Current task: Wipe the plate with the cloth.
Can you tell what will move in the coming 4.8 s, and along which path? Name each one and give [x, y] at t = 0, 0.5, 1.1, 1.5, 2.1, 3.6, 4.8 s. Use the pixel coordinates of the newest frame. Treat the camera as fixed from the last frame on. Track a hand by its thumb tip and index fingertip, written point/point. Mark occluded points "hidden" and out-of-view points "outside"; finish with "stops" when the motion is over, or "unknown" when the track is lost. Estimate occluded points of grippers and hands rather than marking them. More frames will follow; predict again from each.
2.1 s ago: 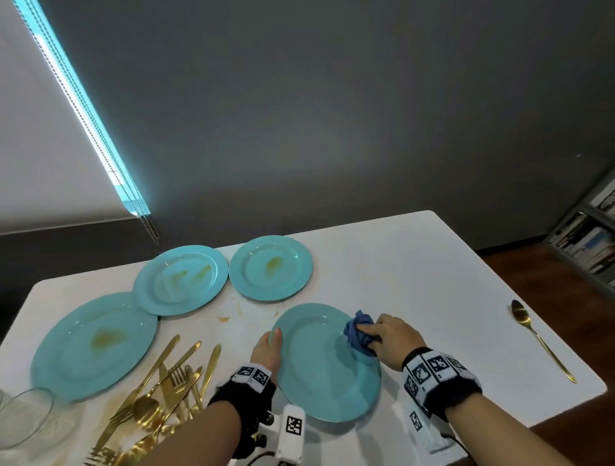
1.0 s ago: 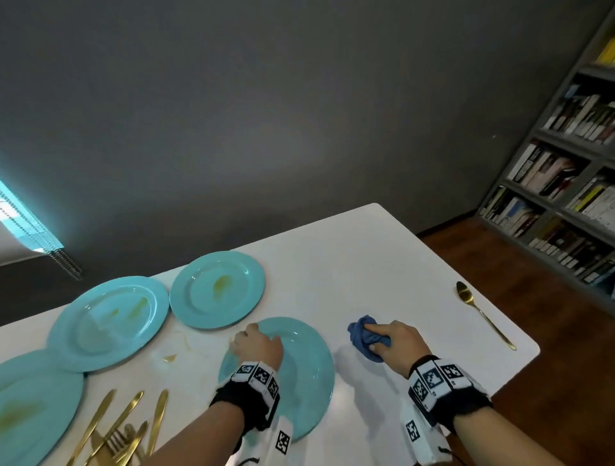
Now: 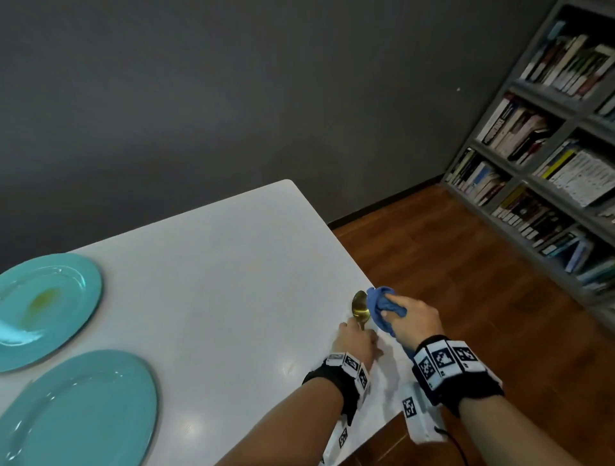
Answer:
blue cloth: [382, 306] [329, 301] [153, 314] outside outside outside outside
gold spoon: [360, 313] [309, 367] outside outside outside outside outside
left hand: [375, 346]/[370, 340] [317, 335]/[329, 337] [105, 376]/[104, 384] outside outside outside outside
right hand: [388, 312]/[383, 299] [330, 314]/[330, 294] [139, 312]/[151, 308] outside outside outside outside

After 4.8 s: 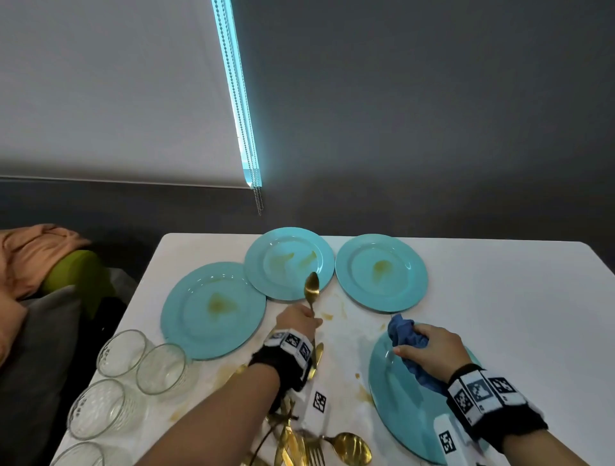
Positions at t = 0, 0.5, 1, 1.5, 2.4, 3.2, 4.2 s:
blue cloth: [406, 341] [407, 342] [415, 343] [452, 360] [433, 319] [469, 336] [485, 301]
gold spoon: [312, 296] [336, 317] [351, 317] [369, 358] stops
turquoise plate: [381, 272] [381, 272] [381, 272] [381, 271] [408, 293] [453, 303] [483, 310]
left hand: [319, 319]/[312, 317] [345, 342]/[334, 338] [358, 340]/[342, 332] [361, 286]/[344, 279] [351, 254]/[362, 260] [392, 261]/[412, 267] [421, 258]/[440, 268]
right hand: [397, 350]/[400, 343] [398, 353]/[403, 346] [404, 352]/[409, 343] [441, 347]/[446, 351] [429, 333]/[420, 313] [482, 343]/[456, 323] [494, 338]/[474, 312]

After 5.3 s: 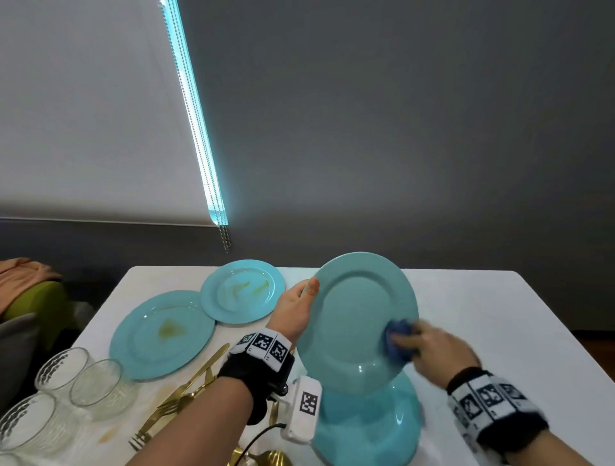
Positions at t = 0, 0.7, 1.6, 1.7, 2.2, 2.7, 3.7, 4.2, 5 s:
blue cloth: [398, 341] [372, 278] [372, 380] [399, 334] [393, 388] [386, 394] [347, 350] [350, 304] [380, 312]
turquoise plate: [357, 322] [377, 334] [350, 331] [352, 339] [362, 388] [359, 406] [368, 424] stops
turquoise plate: [242, 291] [242, 291] [242, 291] [242, 291] [242, 291] [242, 291] [240, 287] [304, 301] [343, 319]
left hand: [316, 276]/[331, 283] [334, 273]/[350, 294] [304, 278]/[320, 297] [307, 285]/[325, 305] [315, 335]/[323, 350] [325, 374]/[301, 370] [239, 306]/[237, 305] [243, 279]/[261, 278] [280, 285]/[298, 291]
right hand: [401, 346]/[378, 335] [374, 298]/[363, 271] [383, 385]/[351, 380] [410, 344]/[383, 321] [399, 388]/[381, 362] [391, 394]/[375, 364] [348, 348]/[341, 330] [351, 312]/[355, 283] [389, 320]/[375, 297]

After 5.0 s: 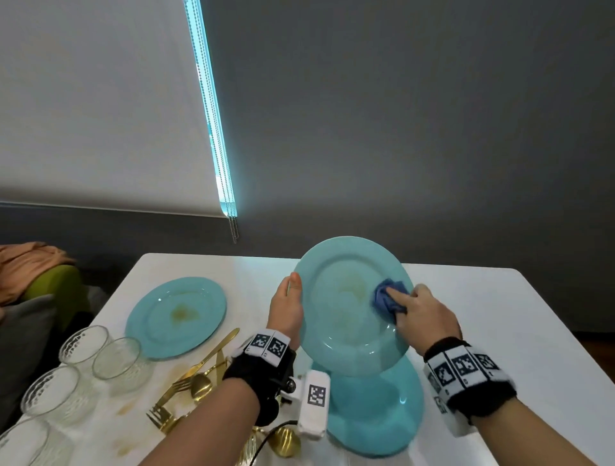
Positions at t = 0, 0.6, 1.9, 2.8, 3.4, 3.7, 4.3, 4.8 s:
blue cloth: [387, 299] [358, 320] [368, 349] [389, 325] [419, 275] [344, 297] [376, 298] [389, 367]
turquoise plate: [353, 305] [363, 300] [364, 303] [365, 310] [380, 318] [389, 316] [386, 365] [361, 377]
left hand: [294, 271]/[311, 276] [303, 267]/[319, 274] [312, 262]/[325, 272] [308, 270]/[323, 276] [324, 271]/[336, 276] [319, 269]/[351, 281] [344, 297]/[351, 310] [319, 318]/[331, 337]
right hand: [396, 307]/[383, 286] [350, 344]/[350, 304] [378, 352]/[357, 340] [403, 322]/[376, 315] [429, 289]/[419, 262] [352, 320]/[331, 297] [385, 320]/[369, 288] [395, 369]/[375, 358]

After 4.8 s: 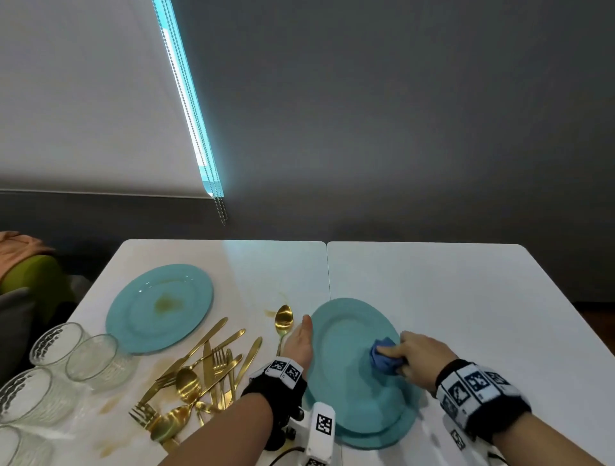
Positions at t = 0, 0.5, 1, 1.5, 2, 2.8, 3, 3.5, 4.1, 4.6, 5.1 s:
blue cloth: [384, 356] [369, 342] [322, 314] [303, 320] [309, 283] [335, 296] [368, 289] [359, 300] [401, 276] [383, 286] [358, 347]
turquoise plate: [356, 365] [361, 377] [364, 392] stops
turquoise plate: [160, 307] [160, 307] [160, 307] [154, 300] [236, 271] [315, 279] [324, 290] [346, 289] [363, 291] [370, 291] [373, 303]
left hand: [309, 308]/[323, 325] [323, 346]/[297, 340] [195, 344]/[186, 341] [176, 327]/[161, 328] [175, 269]/[190, 271] [245, 246]/[266, 248] [257, 252]/[277, 255] [274, 250]/[294, 255] [297, 248]/[317, 256] [305, 242]/[323, 254] [312, 252]/[330, 268]
right hand: [391, 359]/[369, 347] [370, 346]/[354, 325] [321, 315]/[311, 291] [301, 321]/[295, 298] [305, 288]/[302, 263] [343, 308]/[326, 296] [379, 291]/[361, 279] [370, 316]/[350, 295] [412, 284]/[394, 264] [397, 301]/[375, 279] [370, 348]/[343, 342]

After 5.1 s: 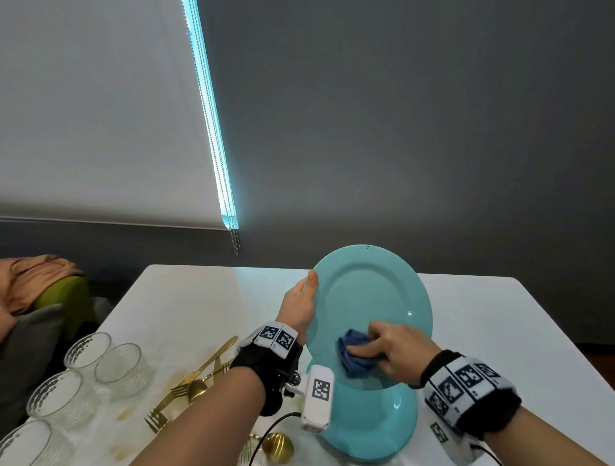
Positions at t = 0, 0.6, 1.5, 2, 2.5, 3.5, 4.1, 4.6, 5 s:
blue cloth: [355, 353] [357, 345] [256, 317] [287, 269] [353, 260] [345, 315] [396, 360] [395, 362] [373, 370]
turquoise plate: [368, 315] [331, 313] [278, 288] [292, 300] [317, 312] [388, 308] [367, 327] [359, 387] [353, 390]
left hand: [316, 269]/[331, 283] [283, 266]/[301, 279] [243, 249]/[260, 259] [262, 255]/[279, 266] [288, 262]/[310, 274] [332, 262]/[355, 282] [323, 286]/[334, 299] [320, 342]/[316, 363] [295, 352]/[287, 351]
right hand: [364, 352]/[342, 349] [360, 340]/[340, 337] [262, 321]/[250, 310] [290, 283]/[285, 257] [359, 267]/[362, 238] [353, 331]/[331, 308] [400, 362]/[378, 345] [396, 356]/[381, 336] [371, 355]/[369, 342]

